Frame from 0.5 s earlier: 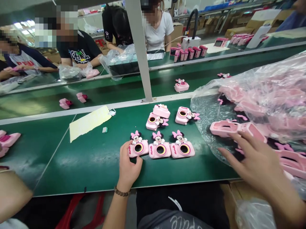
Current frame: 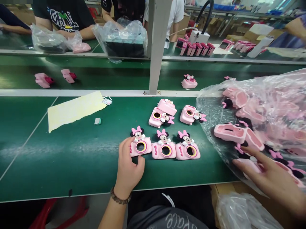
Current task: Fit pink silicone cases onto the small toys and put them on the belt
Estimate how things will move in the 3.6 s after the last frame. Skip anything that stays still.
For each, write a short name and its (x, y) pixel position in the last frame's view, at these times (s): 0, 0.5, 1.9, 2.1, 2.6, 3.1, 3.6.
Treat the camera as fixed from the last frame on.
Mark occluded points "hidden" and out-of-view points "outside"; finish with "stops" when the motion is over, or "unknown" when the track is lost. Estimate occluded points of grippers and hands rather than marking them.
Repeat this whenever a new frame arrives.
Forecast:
pink Minnie camera case: (250, 167) hidden (214, 172) stops
pink Minnie camera case: (286, 170) hidden (214, 132) (193, 131) (191, 131) stops
pink Minnie camera case: (229, 132) (229, 132) (229, 132) (229, 132) (222, 127) (203, 133) (203, 133)
pink Minnie camera case: (254, 139) (254, 139) (254, 139) (254, 139) (254, 139) (239, 134) (235, 129)

